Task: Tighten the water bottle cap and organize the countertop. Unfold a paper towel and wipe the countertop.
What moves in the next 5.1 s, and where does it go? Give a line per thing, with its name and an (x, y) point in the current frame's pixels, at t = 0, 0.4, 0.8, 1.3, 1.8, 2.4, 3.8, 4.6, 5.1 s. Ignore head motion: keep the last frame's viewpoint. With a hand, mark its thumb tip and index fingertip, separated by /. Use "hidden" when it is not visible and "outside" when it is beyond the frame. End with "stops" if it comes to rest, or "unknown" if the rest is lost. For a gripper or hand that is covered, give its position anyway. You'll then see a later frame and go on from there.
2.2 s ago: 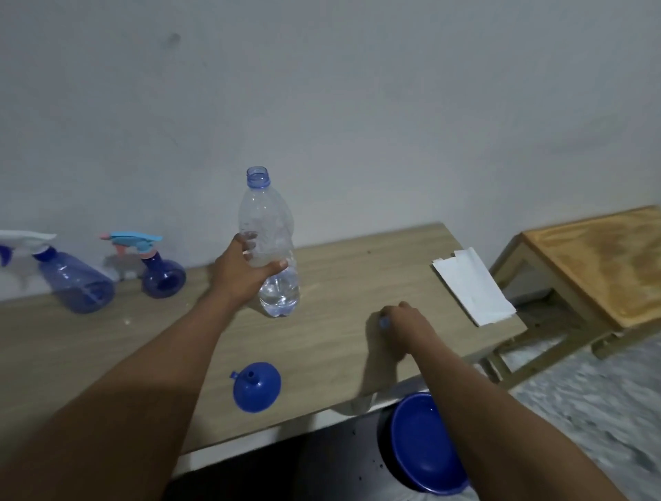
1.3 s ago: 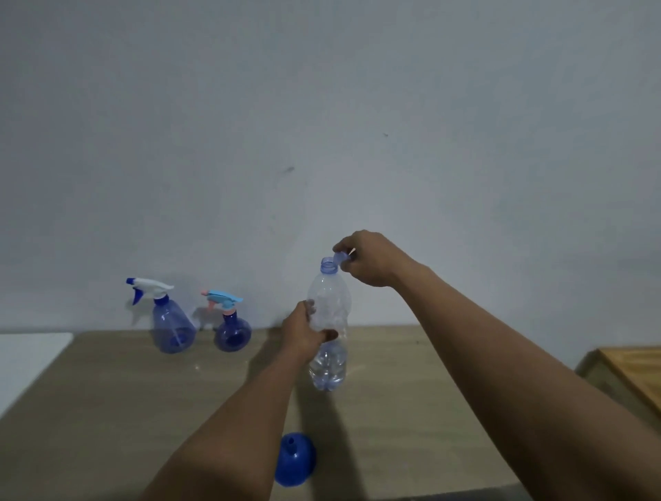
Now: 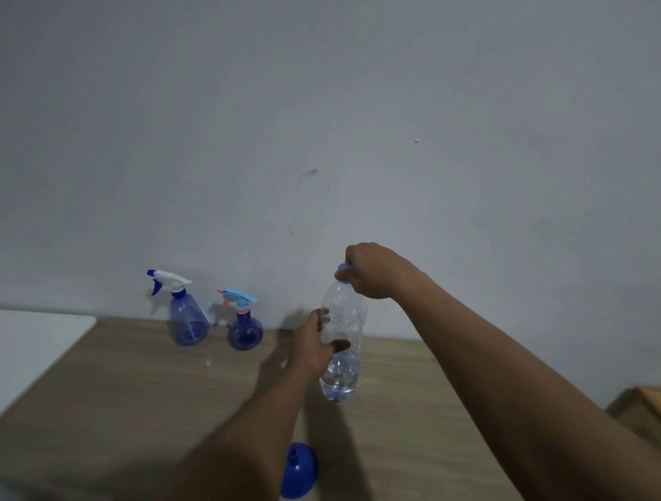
clear plastic water bottle: (342, 335) (341, 331) (341, 331) (340, 330) (339, 328) (340, 316) (345, 330) stops
light blue bottle cap: (344, 270) (346, 269) (347, 269) (340, 253) stops
blue plastic funnel: (299, 470) (299, 470) (299, 470) (299, 470) (300, 472) (293, 391) (289, 336) stops
left hand: (350, 341)/(332, 314) (351, 340)/(333, 319) (352, 338)/(333, 322) (347, 338)/(332, 323) (323, 459)/(297, 426) (299, 399)/(293, 378) (356, 356)/(355, 350) (539, 415)/(552, 415) (553, 406)/(563, 398)
right hand: (344, 272)/(356, 271) (342, 272)/(346, 271) (338, 271)/(348, 269) (330, 303)/(351, 256) (333, 316)/(351, 257) (333, 297)/(346, 248) (417, 355)/(425, 333) (567, 462)/(564, 459) (594, 444)/(584, 439)

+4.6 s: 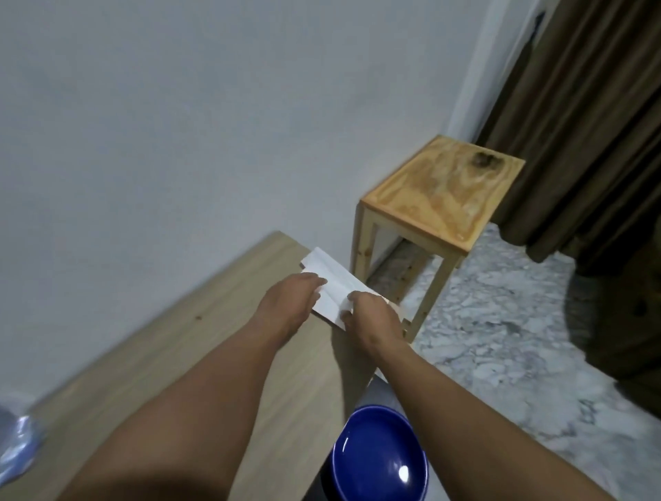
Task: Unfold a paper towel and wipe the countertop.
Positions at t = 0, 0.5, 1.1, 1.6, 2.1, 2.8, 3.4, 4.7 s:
white paper towel sheet: (336, 289) (332, 290) (339, 258) (353, 252) (349, 236) (300, 250) outside outside
left hand: (315, 291)/(323, 280) (320, 272)/(323, 257) (313, 204)/(316, 207) (318, 196)/(323, 203) (300, 179)/(303, 191) (245, 209)/(247, 213) outside outside
right hand: (352, 312)/(349, 310) (359, 283)/(352, 284) (385, 212)/(374, 219) (394, 202)/(380, 206) (397, 173)/(383, 174) (370, 192)/(356, 188) outside outside

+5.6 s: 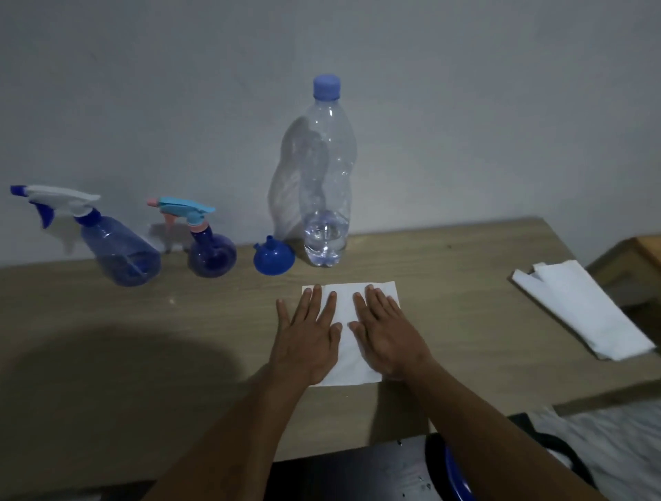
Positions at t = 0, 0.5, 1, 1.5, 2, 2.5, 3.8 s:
white paper towel sheet: (348, 334) (277, 379) (110, 380) (132, 434) (330, 400) (424, 370) outside
left hand: (336, 321)/(330, 290) (264, 371)/(265, 332) (88, 376)/(94, 338) (111, 436)/(118, 389) (315, 396)/(304, 357) (416, 362)/(401, 325) outside
right hand: (353, 321)/(359, 289) (281, 371)/(298, 333) (104, 371)/(122, 332) (128, 438)/(148, 386) (335, 391)/(336, 347) (433, 361)/(429, 327) outside

